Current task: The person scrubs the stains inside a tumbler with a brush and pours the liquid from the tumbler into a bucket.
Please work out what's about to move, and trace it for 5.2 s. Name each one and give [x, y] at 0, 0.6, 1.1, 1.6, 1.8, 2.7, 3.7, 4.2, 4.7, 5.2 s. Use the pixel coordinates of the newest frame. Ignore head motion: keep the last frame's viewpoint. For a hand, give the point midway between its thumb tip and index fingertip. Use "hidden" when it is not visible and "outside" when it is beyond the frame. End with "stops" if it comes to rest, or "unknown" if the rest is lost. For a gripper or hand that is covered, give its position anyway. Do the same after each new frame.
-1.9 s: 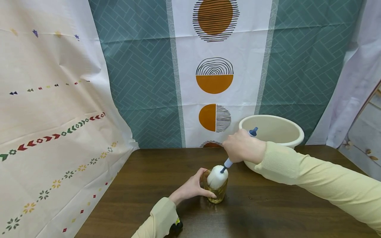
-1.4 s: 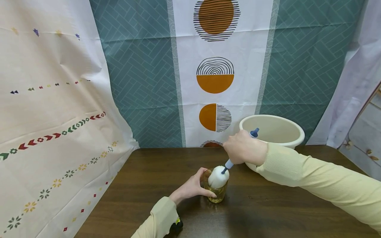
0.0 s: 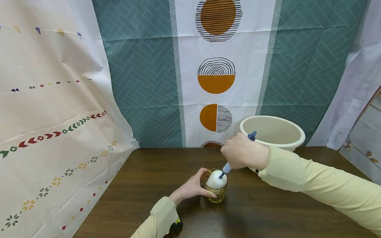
sponge brush with blue handle: [229, 165] [228, 164] [229, 162] [232, 161] [234, 160] [241, 161] [251, 160] [256, 164] [258, 167] [264, 164]
right hand: [232, 158] [231, 157] [232, 155] [235, 154] [237, 156] [245, 161] [256, 163] [261, 167] [261, 169] [268, 166]

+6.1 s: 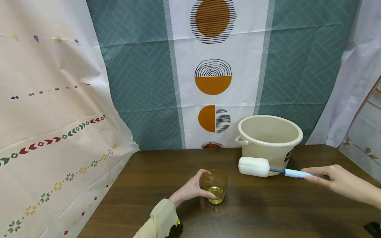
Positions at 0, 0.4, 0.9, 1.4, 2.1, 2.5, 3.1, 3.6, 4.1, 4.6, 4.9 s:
sponge brush with blue handle: [294, 173] [302, 187] [300, 198] [297, 202] [298, 205] [299, 207] stops
right hand: [303, 176] [310, 190] [308, 202] [303, 205] [304, 211] [304, 212] [304, 211] [301, 181] [308, 156] [307, 141] [301, 134]

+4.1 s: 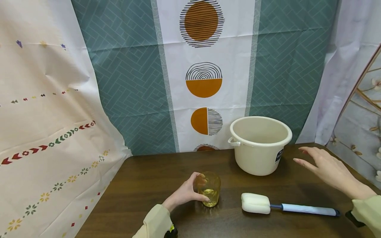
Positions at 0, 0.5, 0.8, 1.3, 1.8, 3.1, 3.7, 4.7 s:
amber glass tumbler: [209, 190] [209, 190] [209, 190] [209, 190] [208, 191] [211, 190] [208, 179] [214, 150]
left hand: [205, 188] [205, 188] [204, 188] [204, 188] [204, 188] [208, 188] [207, 176] [214, 147]
right hand: [297, 155] [296, 140] [290, 134] [284, 130] stops

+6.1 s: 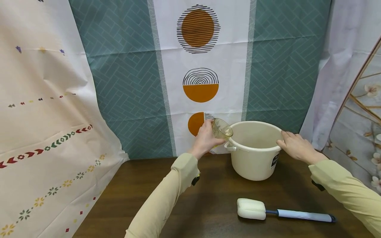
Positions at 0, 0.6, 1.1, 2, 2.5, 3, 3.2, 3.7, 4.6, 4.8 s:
amber glass tumbler: [220, 131] [224, 128] [226, 128] [229, 128] [232, 129] [234, 130] [235, 130] [235, 130] [213, 136] [210, 143]
left hand: [218, 131] [222, 129] [224, 128] [227, 126] [229, 125] [233, 121] [233, 122] [233, 122] [209, 135] [206, 140]

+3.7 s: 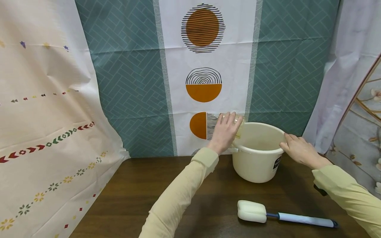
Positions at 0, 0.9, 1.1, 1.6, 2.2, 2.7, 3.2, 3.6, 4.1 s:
amber glass tumbler: [238, 131] [215, 137] [212, 143] [203, 164] [207, 190] [208, 200] [210, 204] stops
left hand: [236, 123] [211, 136] [208, 141] [201, 162] [204, 188] [206, 196] [207, 200] stops

